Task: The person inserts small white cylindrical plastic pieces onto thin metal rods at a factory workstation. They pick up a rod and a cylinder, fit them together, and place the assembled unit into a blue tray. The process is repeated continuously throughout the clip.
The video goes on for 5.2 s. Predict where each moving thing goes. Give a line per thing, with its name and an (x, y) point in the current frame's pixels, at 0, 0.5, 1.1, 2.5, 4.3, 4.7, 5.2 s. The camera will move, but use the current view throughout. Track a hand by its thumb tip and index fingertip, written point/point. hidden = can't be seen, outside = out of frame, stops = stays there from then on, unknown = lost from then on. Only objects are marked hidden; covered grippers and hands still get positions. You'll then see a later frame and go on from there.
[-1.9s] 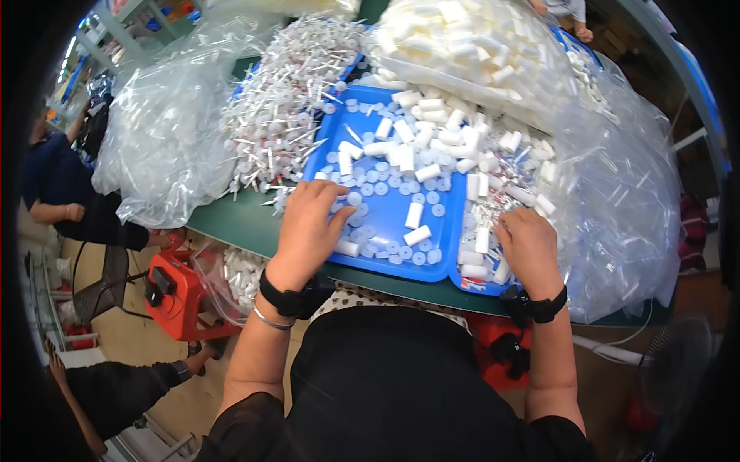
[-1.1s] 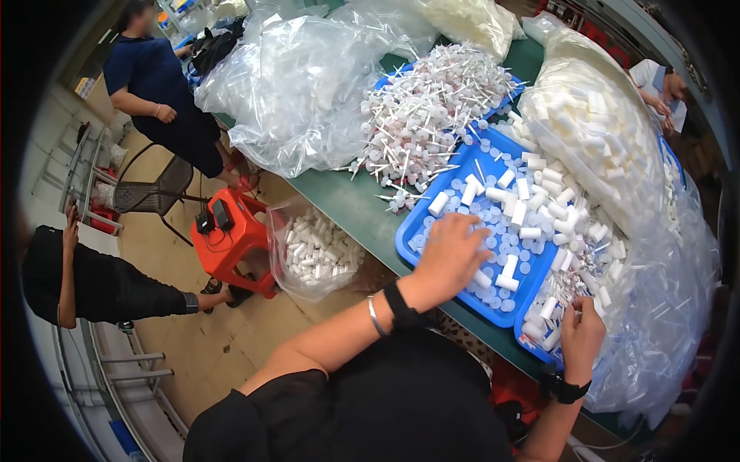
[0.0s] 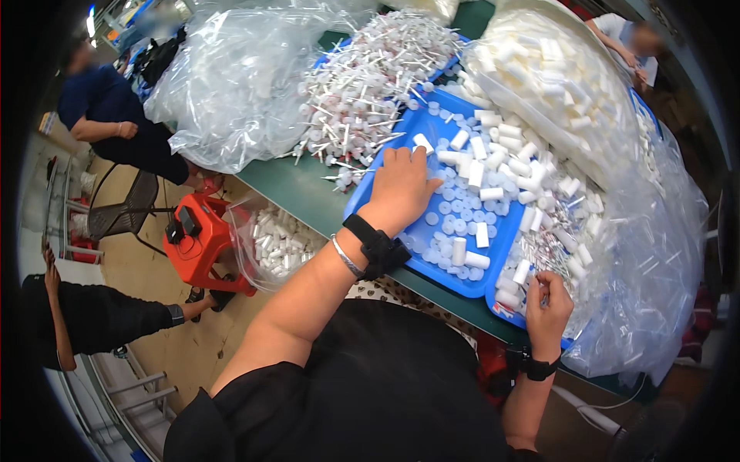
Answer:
translucent round plastic cap: hidden hidden (483, 248) (489, 263) (485, 253) stops
thin white rod: hidden (556, 279) (539, 272) (516, 275) (494, 272) (494, 270) (506, 269)
left hand: (434, 183)/(421, 152) (462, 233)/(472, 223) (480, 235)/(494, 242) (483, 252)/(497, 255) (477, 242)/(486, 247) (476, 241)/(486, 245) (483, 245)/(493, 246)
right hand: (535, 283)/(541, 280) (548, 283)/(554, 275) (524, 274)/(530, 260) (513, 283)/(521, 276) (539, 311)/(543, 309) (537, 298)/(541, 300) (529, 302)/(532, 295)

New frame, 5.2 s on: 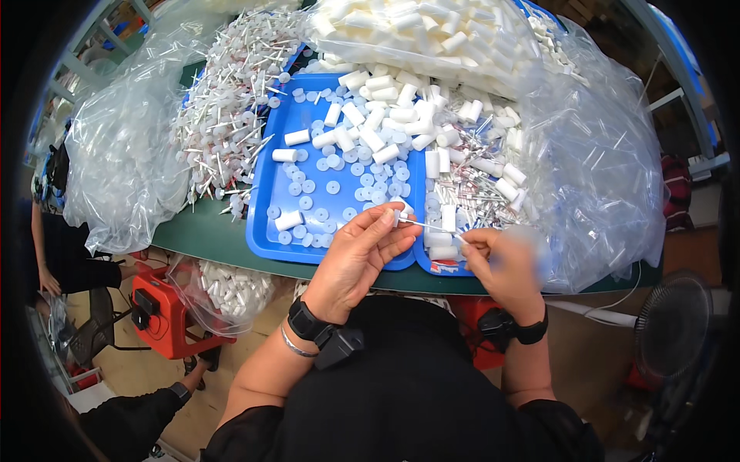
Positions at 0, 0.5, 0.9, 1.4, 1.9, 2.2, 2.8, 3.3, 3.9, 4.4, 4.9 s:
translucent round plastic cap: (397, 216) (400, 220) (415, 233) hidden hidden hidden hidden hidden hidden hidden hidden
translucent round plastic cap: hidden hidden hidden hidden hidden hidden hidden (386, 225) (392, 228) (394, 227) (410, 234)
left hand: (388, 213)/(402, 208) (389, 216)/(405, 212) (409, 237)/(421, 219) (206, 107)/(230, 100) (364, 228)/(362, 211) (353, 221)/(355, 207) (354, 210)/(347, 196) (379, 224)/(388, 213) (377, 218)/(390, 223) (379, 220)/(398, 215) (398, 234)/(415, 229)
right hand: (467, 249)/(467, 241) (459, 246)/(460, 239) (439, 229)/(427, 247) (506, 211)/(497, 200) (497, 217)/(501, 210) (496, 219)/(501, 214) (488, 221)/(491, 209) (432, 246)/(438, 242) (427, 250)/(434, 248) (435, 249)/(440, 245) (424, 248)/(429, 245)

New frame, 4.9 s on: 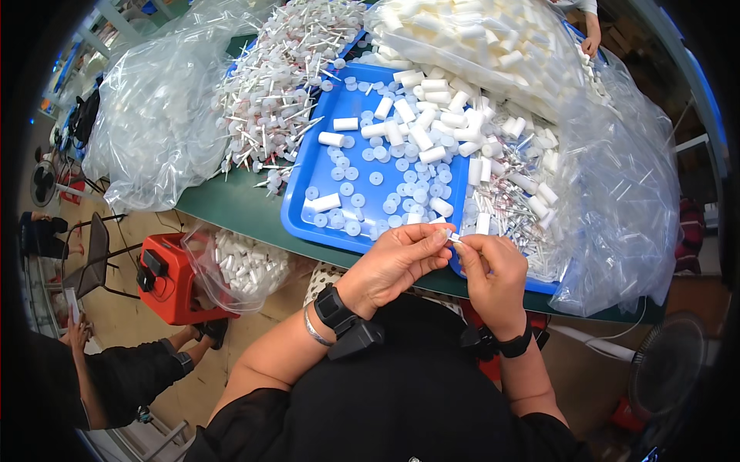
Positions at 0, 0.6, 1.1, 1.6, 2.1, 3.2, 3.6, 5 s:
translucent round plastic cap: (446, 234) (440, 223) (429, 215) (438, 214) hidden (453, 226) hidden hidden
thin white rod: (458, 239) (456, 242) (445, 229) (451, 225) (453, 224) (464, 232) hidden hidden
left hand: (436, 232)/(451, 230) (430, 218)/(446, 221) (416, 211)/(432, 212) (426, 208)/(439, 208) (431, 206)/(445, 207) (444, 224)/(455, 215) (370, 141)/(385, 140) (405, 214)/(395, 206)
right hand: (459, 249)/(464, 247) (487, 236)/(484, 231) (501, 230)/(506, 235) (509, 229)/(509, 227) (514, 231)/(516, 230) (471, 239)/(470, 239) (490, 230)/(489, 205) (544, 211)/(541, 205)

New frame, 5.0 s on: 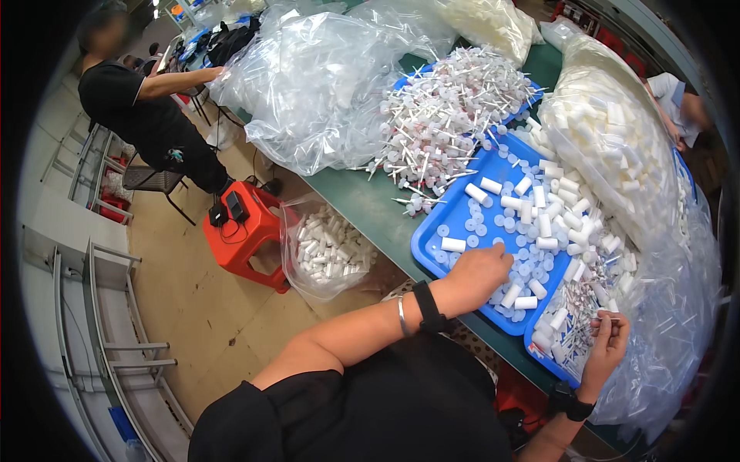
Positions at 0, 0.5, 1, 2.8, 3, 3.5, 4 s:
thin white rod: (605, 316) (582, 318) (557, 320) (540, 308) (545, 307) (543, 306) (542, 314)
left hand: (505, 280)/(500, 270) (536, 289)/(542, 295) (538, 299)/(544, 302) (529, 286)/(536, 286) (532, 284)/(539, 282) (529, 283)/(536, 282) (536, 304)/(546, 296)
right hand: (606, 319)/(605, 314) (588, 321)/(588, 313) (562, 323)/(565, 318) (565, 329)/(569, 323) (557, 329)/(560, 322) (554, 327)/(558, 321) (546, 320)/(538, 317)

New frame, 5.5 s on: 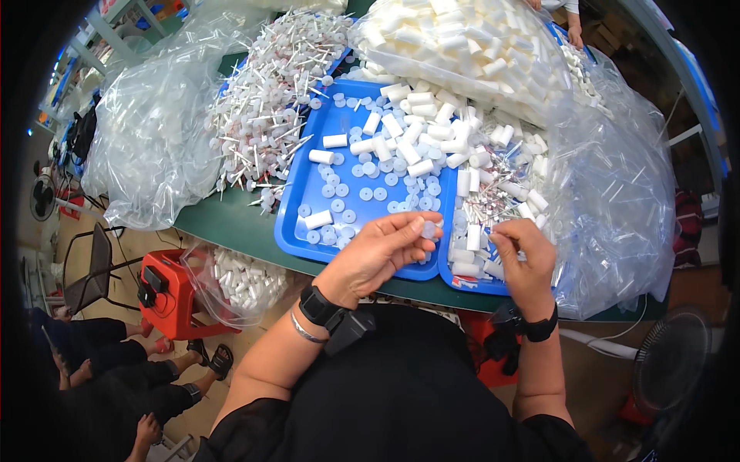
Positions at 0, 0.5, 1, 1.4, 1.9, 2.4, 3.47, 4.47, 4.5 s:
translucent round plastic cap: (428, 229) (442, 239) (449, 250) (449, 247) (443, 242) (431, 234) (430, 227) hidden hidden
thin white rod: (491, 233) (455, 248) (463, 253) (459, 252) (452, 252) (445, 247) (450, 236) hidden hidden
left hand: (419, 219)/(436, 218) (429, 233)/(444, 227) (442, 250)/(450, 239) (437, 246)/(447, 236) (434, 241)/(446, 238) (421, 229)/(434, 229) (419, 225)/(432, 217) (395, 227)/(402, 209) (393, 225)/(402, 208)
right hand: (492, 239)/(498, 231) (463, 254)/(465, 247) (461, 258)/(460, 248) (463, 261)/(468, 253) (463, 259)/(464, 249) (470, 216)/(477, 219) (464, 243)/(466, 240) (506, 236)/(506, 229) (504, 234)/(504, 227)

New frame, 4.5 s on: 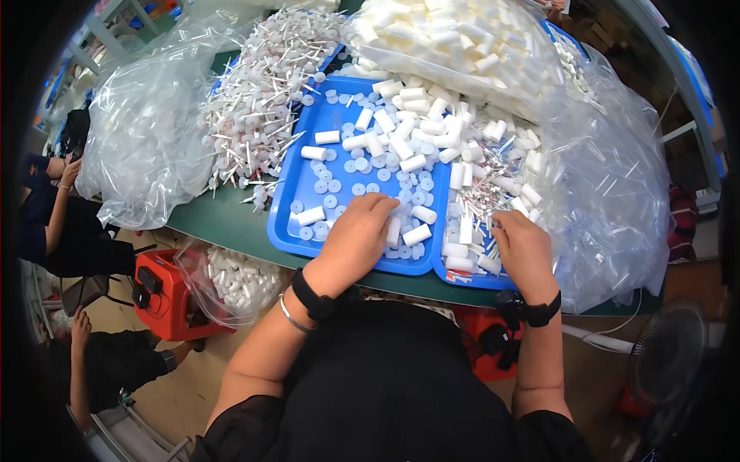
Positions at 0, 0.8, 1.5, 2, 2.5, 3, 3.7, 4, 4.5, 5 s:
translucent round plastic cap: hidden (391, 213) (425, 235) (439, 244) (420, 226) (417, 225) (412, 223) (413, 223) (414, 221) (418, 219)
thin white rod: hidden (483, 226) (451, 242) (446, 248) (437, 242) (434, 235) (431, 231) (432, 232) (434, 231) (440, 230)
left hand: (386, 220)/(395, 204) (402, 217)/(396, 208) (414, 227)/(429, 227) (429, 245)/(445, 246) (408, 222)/(421, 222) (407, 221)/(421, 221) (399, 217)/(412, 216) (400, 218)/(412, 218) (401, 216)/(413, 215) (406, 213)/(418, 213)
right hand: (498, 229)/(498, 222) (488, 236)/(488, 224) (460, 251)/(463, 239) (448, 256)/(449, 247) (485, 225)/(491, 224) (487, 224)/(490, 222) (484, 241)/(487, 239) (486, 220)/(489, 224) (480, 219)/(485, 219) (481, 233)/(483, 230)

